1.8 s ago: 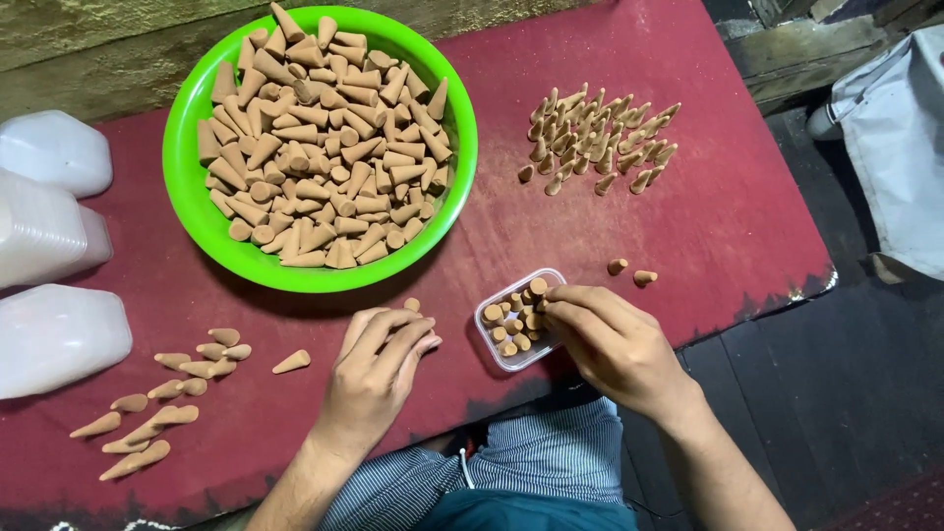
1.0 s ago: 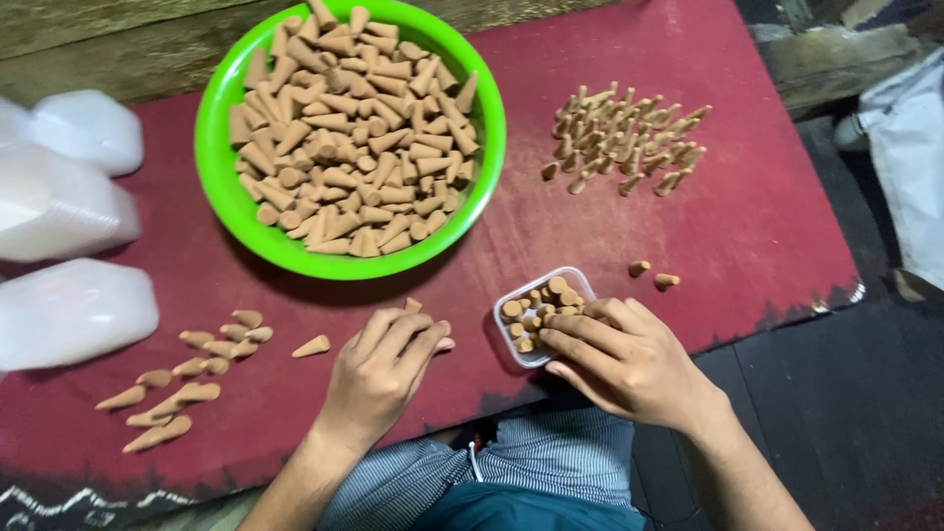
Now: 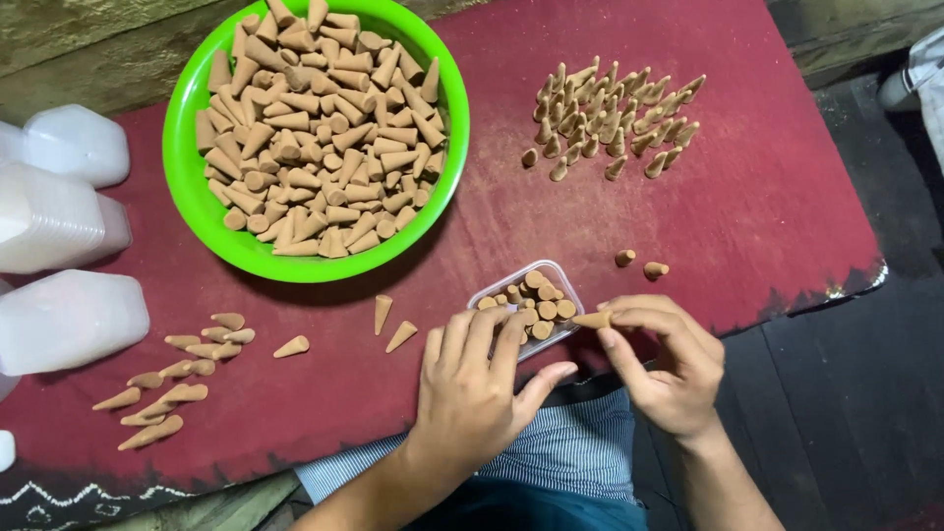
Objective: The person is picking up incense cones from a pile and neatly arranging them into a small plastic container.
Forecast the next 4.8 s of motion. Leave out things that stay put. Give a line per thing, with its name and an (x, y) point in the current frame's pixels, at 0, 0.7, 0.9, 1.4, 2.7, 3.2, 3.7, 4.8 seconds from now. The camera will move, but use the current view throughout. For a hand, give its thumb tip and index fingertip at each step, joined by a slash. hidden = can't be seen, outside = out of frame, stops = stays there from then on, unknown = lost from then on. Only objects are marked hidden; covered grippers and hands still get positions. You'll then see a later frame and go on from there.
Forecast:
small clear plastic container: (525, 310) (527, 308) (528, 307) (534, 310) (519, 316) (507, 318) (518, 314) (529, 314)
tan incense cone: (592, 319) (567, 325) (561, 321) hidden hidden hidden hidden hidden
left hand: (577, 368)/(521, 324) (554, 338)/(546, 324) (527, 334)/(538, 323) (519, 326)/(521, 312) (509, 343)/(506, 349) (493, 359)/(498, 341) (532, 375)/(517, 324) (495, 356)/(501, 351)
right hand: (602, 328)/(612, 317) (568, 340)/(571, 329) (562, 337)/(565, 323) (557, 340)/(555, 331) (538, 341)/(537, 327) (546, 350)/(536, 336) (537, 348)/(533, 331) (549, 340)/(545, 339)

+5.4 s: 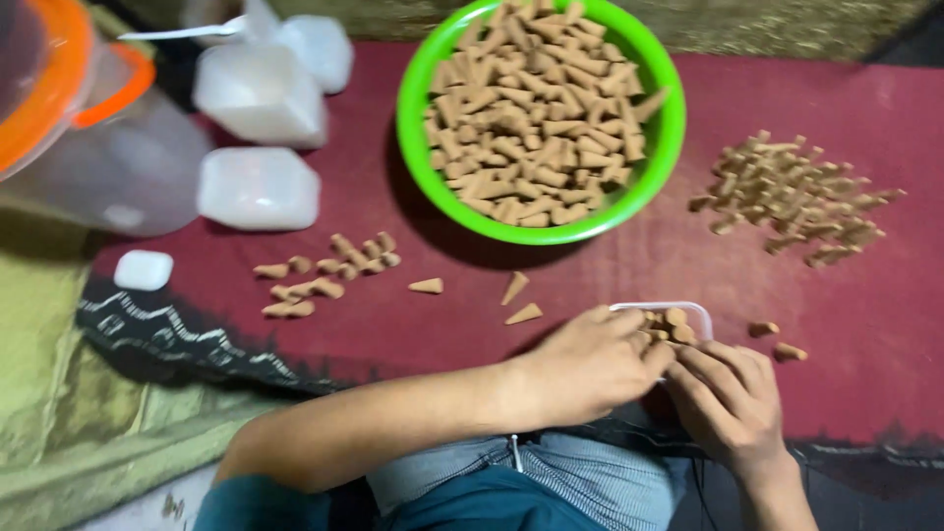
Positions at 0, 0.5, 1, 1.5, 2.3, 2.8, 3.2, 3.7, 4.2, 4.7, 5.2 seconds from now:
small clear plastic container: (661, 338) (597, 342) (531, 335) (529, 342) stops
tan incense cone: (515, 286) (515, 286) (515, 286) (515, 286) hidden hidden (550, 274) (500, 332) (455, 332) (471, 333) (514, 352)
tan incense cone: (524, 313) (524, 313) (524, 313) (524, 313) (518, 294) (525, 295) (529, 308) (536, 330) (523, 333) hidden hidden
left hand: (631, 376)/(650, 358) (558, 366)/(556, 370) (469, 382)/(476, 370) (475, 386)/(489, 362) (501, 394)/(489, 363) (505, 335)/(502, 319) (530, 302)/(534, 275) (496, 341)/(491, 327) (453, 334)/(432, 331) (460, 324)/(457, 331) (498, 341)/(509, 338)
right hand: (678, 380)/(671, 368) (587, 371)/(590, 368) (530, 364)/(524, 361) (529, 389)/(525, 380) (541, 302)/(523, 286) (553, 309)/(536, 283) (566, 293)/(554, 276) (547, 359)/(543, 342) (527, 344)/(524, 339) (531, 344)/(521, 344) (531, 378)/(532, 355)

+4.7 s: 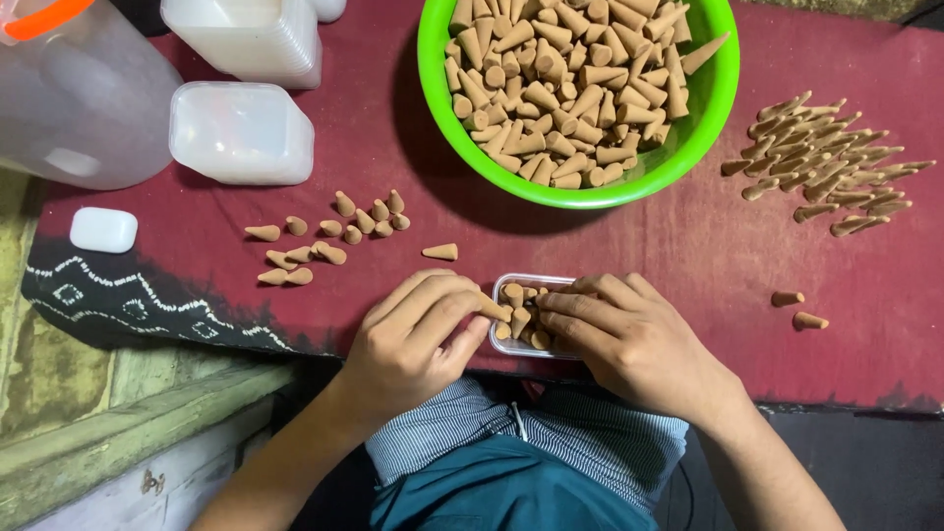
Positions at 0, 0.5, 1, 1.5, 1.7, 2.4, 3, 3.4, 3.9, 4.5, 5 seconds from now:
small clear plastic container: (541, 316) (541, 316) (541, 316) (541, 316) (541, 316) (546, 322) (546, 321) (547, 321) (544, 324) (546, 326) (552, 345)
tan incense cone: (494, 308) (545, 327) (654, 320) (553, 335) (537, 326) hidden hidden hidden hidden hidden hidden
left hand: (495, 301)/(494, 310) (536, 319)/(548, 317) (558, 381)/(531, 316) (527, 347)/(532, 335) (522, 342)/(521, 335) (521, 345)/(540, 332) (536, 353)/(542, 347) (539, 354)/(553, 342) (549, 345)/(566, 328) (545, 343)/(551, 336) (531, 340)/(536, 340)
right hand: (564, 321)/(553, 321) (570, 359)/(571, 334) (658, 331)/(658, 311) (558, 353)/(569, 337) (543, 341)/(544, 330) (549, 360)/(557, 346) (554, 370)/(563, 336) (570, 352)/(583, 323) (597, 349)/(622, 306) (565, 326)/(564, 298) (456, 266)/(430, 229)

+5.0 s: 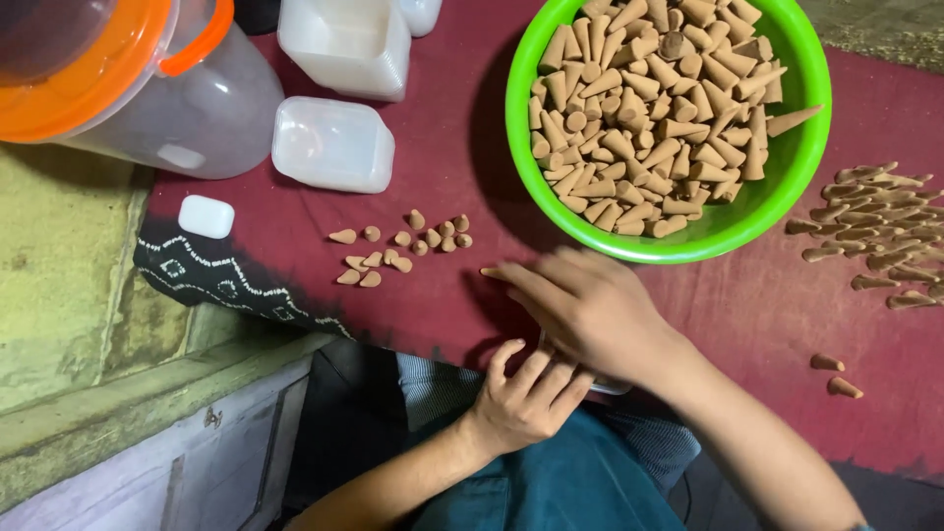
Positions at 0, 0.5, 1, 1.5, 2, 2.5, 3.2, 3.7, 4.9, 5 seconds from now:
small clear plastic container: (590, 369) (587, 354) (592, 351) (591, 351) (593, 349) (592, 348) (592, 346) (592, 343) (592, 347) (595, 350)
tan incense cone: (463, 240) (477, 247) (693, 369) (690, 354) (691, 357) (645, 344) (613, 335) hidden hidden hidden
left hand: (577, 373)/(580, 371) (581, 373)/(590, 363) (589, 365)/(600, 357) (629, 395)/(594, 358) (631, 389)/(594, 362) (621, 384)/(596, 362) (597, 377)/(590, 362) (598, 375)/(588, 361) (577, 378)/(566, 343) (568, 372)/(571, 354)
right hand: (519, 299)/(501, 266) (486, 263)/(481, 244) (722, 366)/(711, 358) (712, 365)/(720, 362) (714, 363)/(699, 345) (630, 355)/(654, 339) (606, 330)/(607, 334) (597, 337)/(598, 344) (582, 355)/(582, 352) (585, 357)/(585, 359)

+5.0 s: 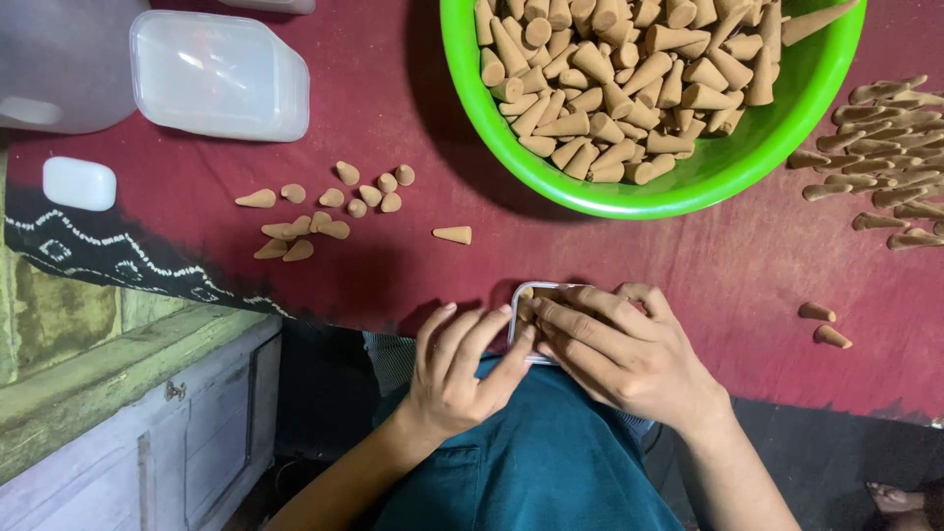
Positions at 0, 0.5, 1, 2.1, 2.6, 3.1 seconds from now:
small clear plastic container: (561, 324) (567, 321) (567, 320) (577, 318) (581, 321) (573, 324)
tan incense cone: (454, 235) (454, 235) (454, 235) (545, 320) (545, 326) hidden
left hand: (529, 354)/(532, 331) (518, 367)/(540, 356) (460, 284)/(465, 261) (546, 329)/(554, 321) (550, 358)/(554, 332) (488, 327)/(485, 300)
right hand: (546, 341)/(548, 339) (546, 369)/(544, 340) (551, 385)/(551, 351) (560, 374)/(554, 350) (561, 373)/(556, 356) (552, 375)/(550, 354)

